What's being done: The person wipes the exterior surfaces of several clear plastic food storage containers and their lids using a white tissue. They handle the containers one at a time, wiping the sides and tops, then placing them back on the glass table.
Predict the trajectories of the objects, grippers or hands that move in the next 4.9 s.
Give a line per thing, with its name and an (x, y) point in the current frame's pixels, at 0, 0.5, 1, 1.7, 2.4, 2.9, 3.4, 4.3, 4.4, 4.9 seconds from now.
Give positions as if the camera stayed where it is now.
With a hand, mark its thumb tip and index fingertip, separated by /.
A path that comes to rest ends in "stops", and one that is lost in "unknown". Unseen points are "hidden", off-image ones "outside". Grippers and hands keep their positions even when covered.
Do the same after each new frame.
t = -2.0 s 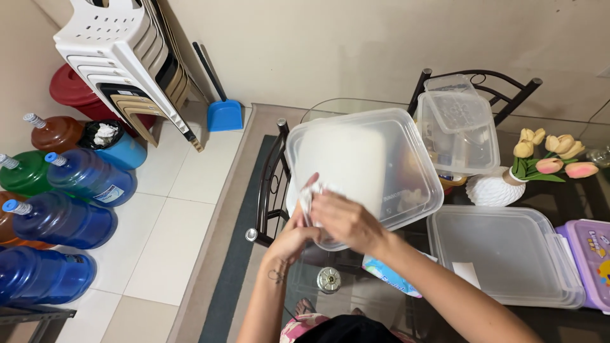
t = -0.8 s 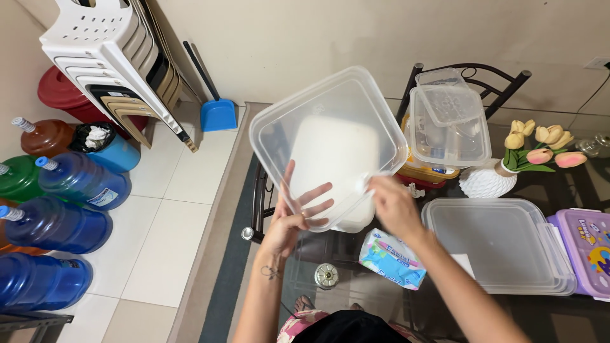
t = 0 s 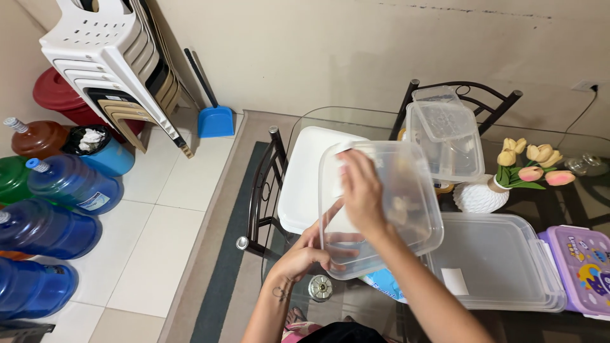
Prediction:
clear plastic container lid: (379, 208) (375, 194) (380, 225) (358, 218) (360, 218) (358, 211) (360, 209) (361, 214) stops
white wiping tissue: (343, 154) (413, 136) (379, 135) (360, 164) (328, 170) (334, 213) (329, 192) (358, 163) (375, 164) (369, 195)
left hand: (323, 266)/(341, 201) (316, 266)/(333, 196) (311, 133)/(374, 158) (323, 202)/(327, 166) (322, 195)/(326, 168) (308, 173)/(319, 172) (306, 165)/(319, 171) (307, 176)/(320, 181) stops
right hand: (346, 171)/(343, 157) (414, 134)/(420, 123) (378, 133)/(375, 126) (354, 173)/(356, 160) (336, 179)/(336, 165) (332, 232)/(329, 213) (324, 212)/(322, 201) (359, 180)/(356, 170) (368, 174)/(368, 159) (376, 214)/(366, 197)

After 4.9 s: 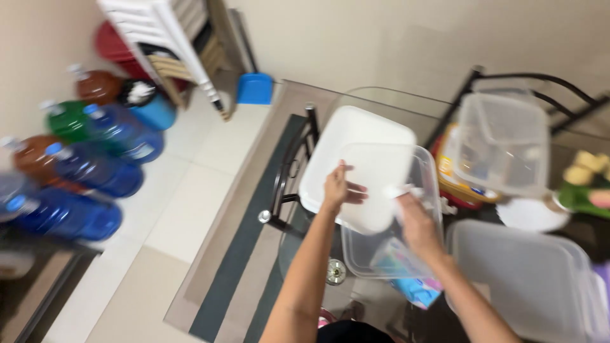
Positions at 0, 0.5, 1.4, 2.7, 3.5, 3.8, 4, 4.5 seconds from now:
clear plastic container lid: (391, 211) (391, 208) (395, 200) (398, 190) (381, 160) (369, 174) (364, 170) (397, 161)
white wiping tissue: (402, 192) (367, 223) (391, 202) (379, 247) (496, 134) (383, 154) (340, 179) (345, 127)
left hand: (340, 160)/(352, 167) (337, 156)/(350, 164) (344, 152)/(355, 160) (327, 151)/(346, 156) (326, 173)/(333, 160) (331, 183)/(338, 166) (322, 195)/(328, 155) (337, 185)/(350, 144)
right hand: (407, 214)/(398, 194) (372, 243)/(356, 230) (385, 222)/(381, 207) (383, 257)/(379, 249) (496, 127)/(507, 117) (375, 169)/(379, 158) (343, 200)/(341, 183) (356, 154)/(343, 133)

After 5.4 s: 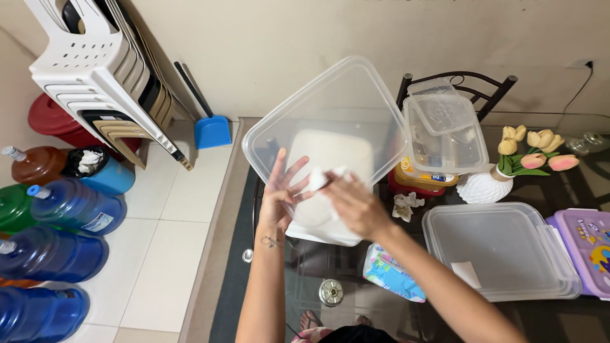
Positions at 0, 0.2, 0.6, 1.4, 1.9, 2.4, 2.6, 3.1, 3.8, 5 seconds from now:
clear plastic container lid: (326, 148) (324, 146) (336, 143) (327, 179) (334, 194) (347, 195) (348, 194) (354, 198) (353, 199) (350, 194)
white wiping tissue: (324, 178) (390, 130) (422, 126) (300, 188) (380, 183) (372, 178) (328, 183) (325, 164) (319, 194) (322, 195)
left hand: (292, 201)/(285, 148) (289, 203)/(282, 149) (286, 203)/(283, 154) (266, 183)/(286, 161) (285, 193)/(291, 182) (289, 187)/(302, 181) (289, 188)/(306, 183) (291, 186)/(311, 183) stops
right hand: (336, 197)/(325, 187) (386, 155)/(382, 139) (429, 112)/(422, 124) (309, 204)/(307, 197) (363, 200)/(366, 181) (363, 194)/(370, 178) (326, 201)/(333, 179) (336, 179)/(327, 166) (328, 211)/(311, 201) (306, 212)/(304, 194)

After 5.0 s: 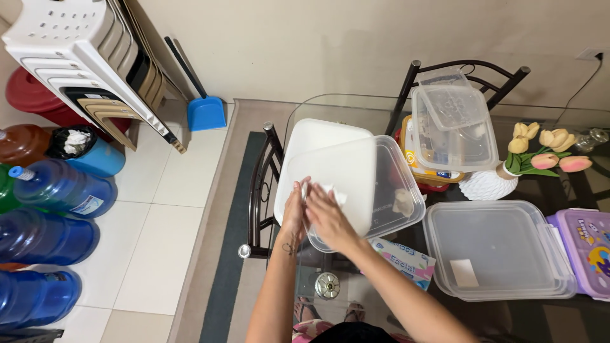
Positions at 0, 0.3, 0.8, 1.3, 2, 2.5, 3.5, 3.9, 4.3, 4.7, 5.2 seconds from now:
clear plastic container lid: (356, 193) (355, 194) (357, 196) (351, 198) (382, 187) (371, 205) (355, 198) (356, 203) (353, 205) (352, 198) (347, 193)
white wiping tissue: (326, 193) (378, 202) (324, 191) (364, 228) (441, 140) (335, 182) (320, 210) (327, 221) (328, 197) (344, 218) (341, 252)
left hand: (296, 181)/(314, 179) (294, 182)/(309, 179) (298, 187)/(312, 184) (288, 186)/(308, 184) (308, 181)/(337, 170) (308, 182)/(323, 179) (294, 178)/(310, 172) (301, 178)/(313, 174) (299, 176)/(312, 174) (299, 175)/(309, 173) (294, 175)/(305, 172)
right hand: (310, 211)/(307, 192) (364, 214)/(366, 192) (313, 207)/(316, 186) (354, 258)/(349, 248) (419, 143)/(447, 140) (338, 193)/(344, 175) (322, 231)/(312, 211) (334, 231)/(327, 229) (335, 213)/(335, 204) (352, 236)/(350, 228) (349, 262)/(348, 254)

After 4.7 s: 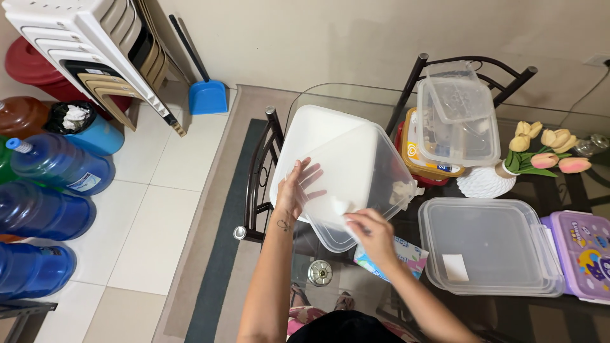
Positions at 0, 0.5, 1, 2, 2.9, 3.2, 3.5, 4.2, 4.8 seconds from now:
clear plastic container lid: (352, 187) (348, 181) (338, 167) (362, 164) (347, 153) (348, 178) (319, 217) (356, 237) (336, 245)
white wiping tissue: (343, 207) (337, 239) (329, 221) (325, 147) (375, 144) (393, 176) (370, 211) (377, 190) (375, 204)
left hand: (300, 160)/(310, 160) (295, 160)/(306, 159) (295, 157)/(305, 151) (335, 178)/(337, 150) (340, 165)/(335, 154) (304, 125)/(280, 115) (327, 118)/(321, 115) (384, 141)/(375, 135) (395, 129)/(385, 124)
right hand: (349, 224)/(348, 217) (345, 249)/(344, 241) (331, 224)/(333, 217) (339, 146)/(339, 133) (370, 138)/(369, 127) (381, 158)/(379, 153) (363, 191)/(361, 189) (375, 167)/(369, 163) (375, 177)/(375, 176)

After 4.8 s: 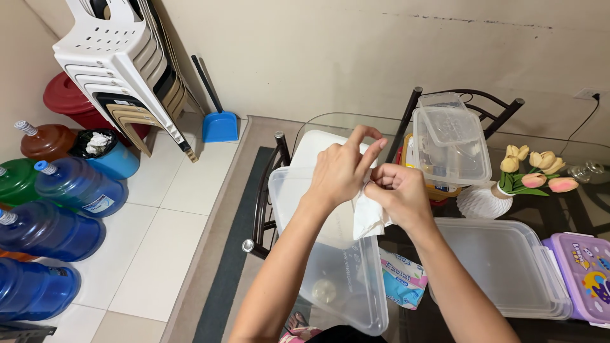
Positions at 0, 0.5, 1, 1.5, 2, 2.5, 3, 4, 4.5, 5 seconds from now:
clear plastic container lid: (332, 250) (325, 235) (348, 236) (323, 220) (333, 224) (338, 203) (344, 197) (348, 185) (335, 190) (331, 180)
white wiping tissue: (368, 213) (363, 239) (387, 219) (396, 225) (382, 250) (435, 244) (433, 225) (397, 214) (407, 209) (400, 220)
left hand: (381, 143)/(374, 140) (354, 124)/(344, 129) (353, 137)/(356, 140) (393, 157)/(376, 142) (298, 110)/(297, 122) (240, 118)/(252, 135) (244, 139)/(260, 149) (302, 92)/(307, 140) (240, 112)/(258, 143) (238, 145)/(250, 149)
right hand: (368, 189)/(368, 187) (361, 217)/(365, 219) (386, 194)/(382, 190) (389, 203)/(388, 200) (376, 230)/(374, 227) (426, 229)/(420, 223) (437, 205)/(430, 198) (394, 198)/(398, 193) (412, 195)/(412, 190) (403, 204)/(404, 197)

